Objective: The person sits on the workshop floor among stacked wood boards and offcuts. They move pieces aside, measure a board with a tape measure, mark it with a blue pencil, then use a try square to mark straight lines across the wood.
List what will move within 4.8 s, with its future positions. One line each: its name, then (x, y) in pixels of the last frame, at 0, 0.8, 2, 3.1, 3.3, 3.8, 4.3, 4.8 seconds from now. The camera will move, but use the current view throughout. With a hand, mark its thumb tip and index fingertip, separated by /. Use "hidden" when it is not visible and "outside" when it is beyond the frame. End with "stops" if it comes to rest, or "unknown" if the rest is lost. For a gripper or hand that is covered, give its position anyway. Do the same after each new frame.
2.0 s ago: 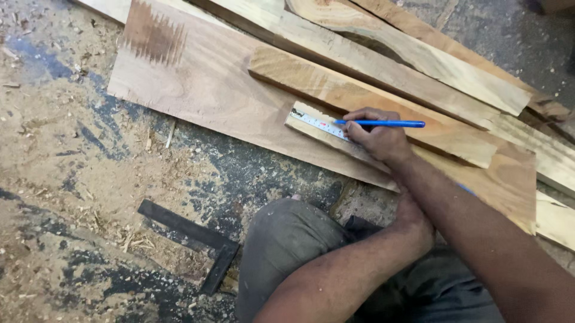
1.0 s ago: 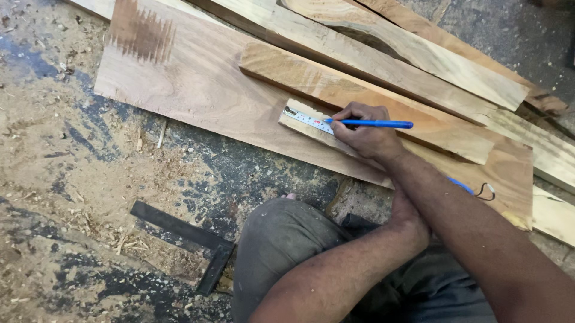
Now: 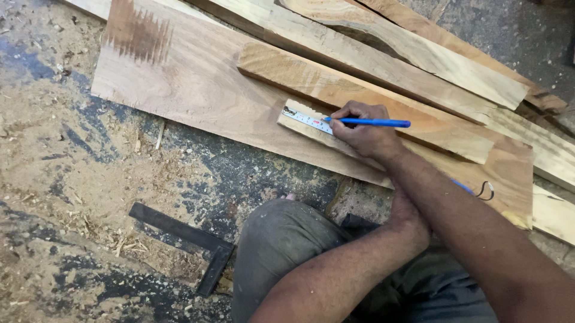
blue pencil: (367, 122) (361, 114) (342, 113) (418, 102) (481, 186) (435, 195) (385, 213) (393, 210)
blue and white tape measure: (461, 187) (311, 122) (297, 116) (350, 138) (443, 185) (430, 173) (382, 212) (386, 219)
left hand: (393, 168)/(428, 167) (402, 166)/(436, 163) (421, 165)/(445, 162) (416, 192)/(425, 165) (423, 191)/(422, 167) (388, 176)/(405, 159) (341, 193)/(341, 183) (202, 199)/(193, 192)
right hand: (332, 124)/(335, 121) (323, 115)/(327, 111) (306, 115)/(310, 112) (380, 89)/(376, 84) (456, 165)/(468, 151) (420, 190)/(449, 172) (372, 217)/(375, 200) (388, 203)/(388, 193)

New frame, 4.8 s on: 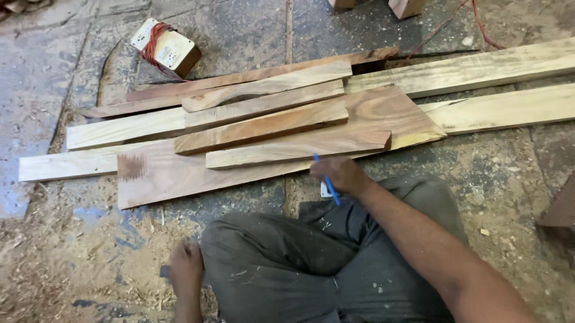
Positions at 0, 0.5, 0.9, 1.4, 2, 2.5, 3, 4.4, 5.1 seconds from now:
blue pencil: (327, 180) (327, 197) (325, 186) (348, 169) (397, 145) (449, 129) (390, 143) (397, 148) (405, 139)
blue and white tape measure: (326, 189) (321, 180) (298, 192) (320, 166) (305, 148) (304, 148) (306, 147) (311, 148) (311, 148)
left hand: (202, 244)/(199, 244) (189, 253)/(183, 248) (282, 175)/(301, 173) (324, 173)/(323, 149) (300, 148)/(298, 147) (299, 149)/(296, 147) (300, 149)/(298, 147) stops
right hand: (317, 177)/(316, 171) (321, 196)/(313, 186) (309, 201)/(307, 183) (331, 168)/(334, 161) (380, 139)/(382, 138) (423, 116)/(409, 119) (365, 147)/(367, 143) (385, 139)/(384, 131) (397, 127)/(392, 117)

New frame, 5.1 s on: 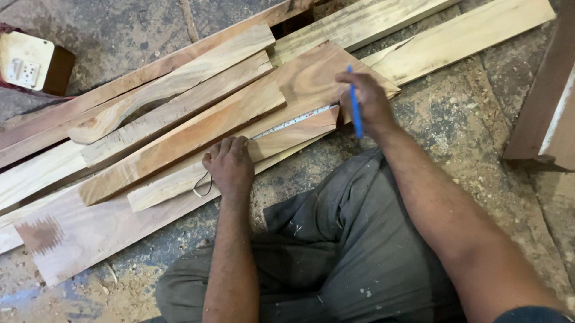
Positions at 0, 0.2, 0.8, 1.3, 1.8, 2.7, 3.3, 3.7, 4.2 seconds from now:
blue pencil: (355, 102) (348, 116) (318, 121) (320, 112) (369, 103) (333, 110) (344, 109) (343, 114) hidden
blue and white tape measure: (254, 138) (254, 139) (253, 139) (253, 138) (218, 135) hidden hidden hidden (175, 283)
pale wood piece with angled end: (254, 150) (254, 150) (254, 150) (254, 150) (228, 159) (225, 157) (246, 150) (249, 153) (253, 138)
orange-brown wood block: (183, 142) (183, 142) (183, 142) (183, 142) (183, 142) (183, 142) (183, 136) (114, 167) (90, 175)
left hand: (244, 142)/(243, 140) (244, 142)/(244, 139) (246, 144)/(245, 139) (242, 145)/(242, 141) (212, 142)/(211, 137) (158, 217)/(135, 210) (201, 145)/(185, 113) (124, 167)/(124, 143) (182, 297)/(183, 291)
right hand: (342, 91)/(334, 80) (318, 113)/(317, 114) (294, 132)/(294, 124) (294, 130)/(295, 124) (333, 94)/(328, 88) (319, 123)/(311, 85) (345, 111)/(329, 91) (346, 121)/(332, 99) (280, 130)/(264, 107)

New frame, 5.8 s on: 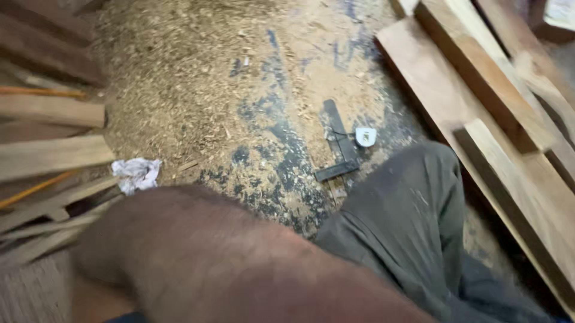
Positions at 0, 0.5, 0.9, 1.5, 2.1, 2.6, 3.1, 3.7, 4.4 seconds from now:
blue pencil: hidden outside outside outside outside outside outside (550, 322) outside
metal try square: (341, 144) (341, 144) (341, 144) (384, 95) (529, 277) (526, 284) (527, 291) stops
left hand: outside (345, 202)/(354, 203) (339, 178)/(334, 170) (357, 121)/(362, 97) (561, 251)/(565, 248) (506, 265)/(538, 254) (505, 266)/(542, 259) (504, 266)/(538, 258) (510, 269)/(540, 258)
right hand: (500, 238)/(516, 234) outside outside outside outside outside (570, 305)/(566, 302) (553, 309)/(541, 303) (546, 322)/(543, 318)

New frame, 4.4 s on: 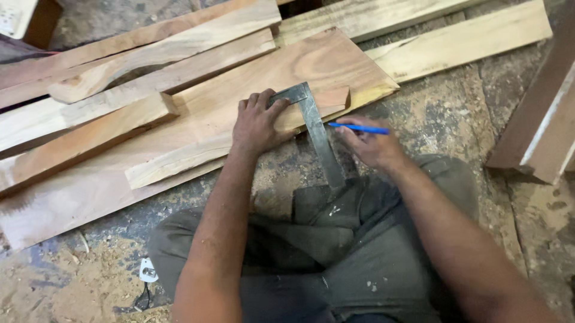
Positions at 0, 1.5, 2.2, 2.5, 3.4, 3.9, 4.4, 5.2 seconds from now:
blue pencil: (358, 127) (363, 141) (298, 99) (358, 93) (337, 55) (247, 74) (253, 52) (356, 58)
metal try square: (316, 127) (299, 124) (223, 106) (254, 103) (267, 121) (270, 132) (273, 122) (269, 110)
pale wood piece with angled end: (229, 144) (245, 134) (277, 95) (329, 90) stops
left hand: (293, 137)/(284, 102) (288, 131)/(274, 99) (264, 48)/(256, 50) (317, 66)/(304, 60) (326, 74)/(313, 64) (317, 71)/(306, 72) (325, 61)/(311, 50) (323, 72)/(314, 64)
right hand: (339, 133)/(338, 126) (332, 140)/(332, 130) (286, 115)/(291, 93) (342, 109)/(343, 83) (310, 68)/(309, 72) (247, 96)/(255, 94) (246, 80)/(251, 75) (336, 48)/(336, 43)

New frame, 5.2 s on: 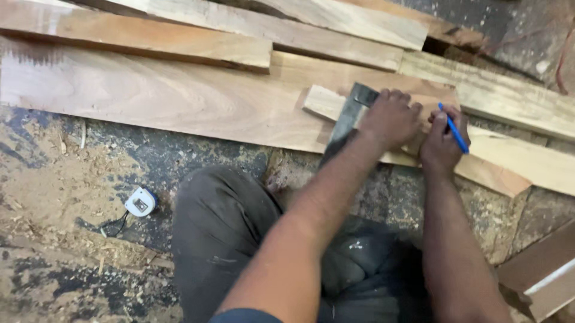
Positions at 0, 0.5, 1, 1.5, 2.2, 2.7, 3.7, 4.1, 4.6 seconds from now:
blue pencil: (454, 129) (464, 113) (326, 65) (343, 50) (425, 210) (479, 235) (473, 231) (452, 196) (396, 187)
metal try square: (346, 123) (316, 123) (316, 137) (321, 129) (405, 139) (547, 207) (544, 184) (478, 146) (408, 145)
pale wood piece with angled end: (415, 141) (415, 141) (415, 141) (415, 141) (415, 141) (395, 139) (336, 95) (320, 110) (332, 128)
left hand: (417, 121)/(409, 108) (412, 120)/(389, 94) (406, 115)/(383, 90) (410, 116)/(388, 89) (523, 122)/(487, 121) (413, 167)/(437, 135) (298, 83)/(285, 85) (290, 105)/(270, 122) (390, 153)/(408, 116)
right hand: (443, 109)/(443, 104) (441, 98)/(440, 89) (319, 85)/(323, 89) (320, 76)/(331, 77) (408, 198)/(421, 187) (481, 215)/(491, 216) (468, 213)/(485, 211) (439, 185)/(464, 175) (389, 182)/(408, 170)

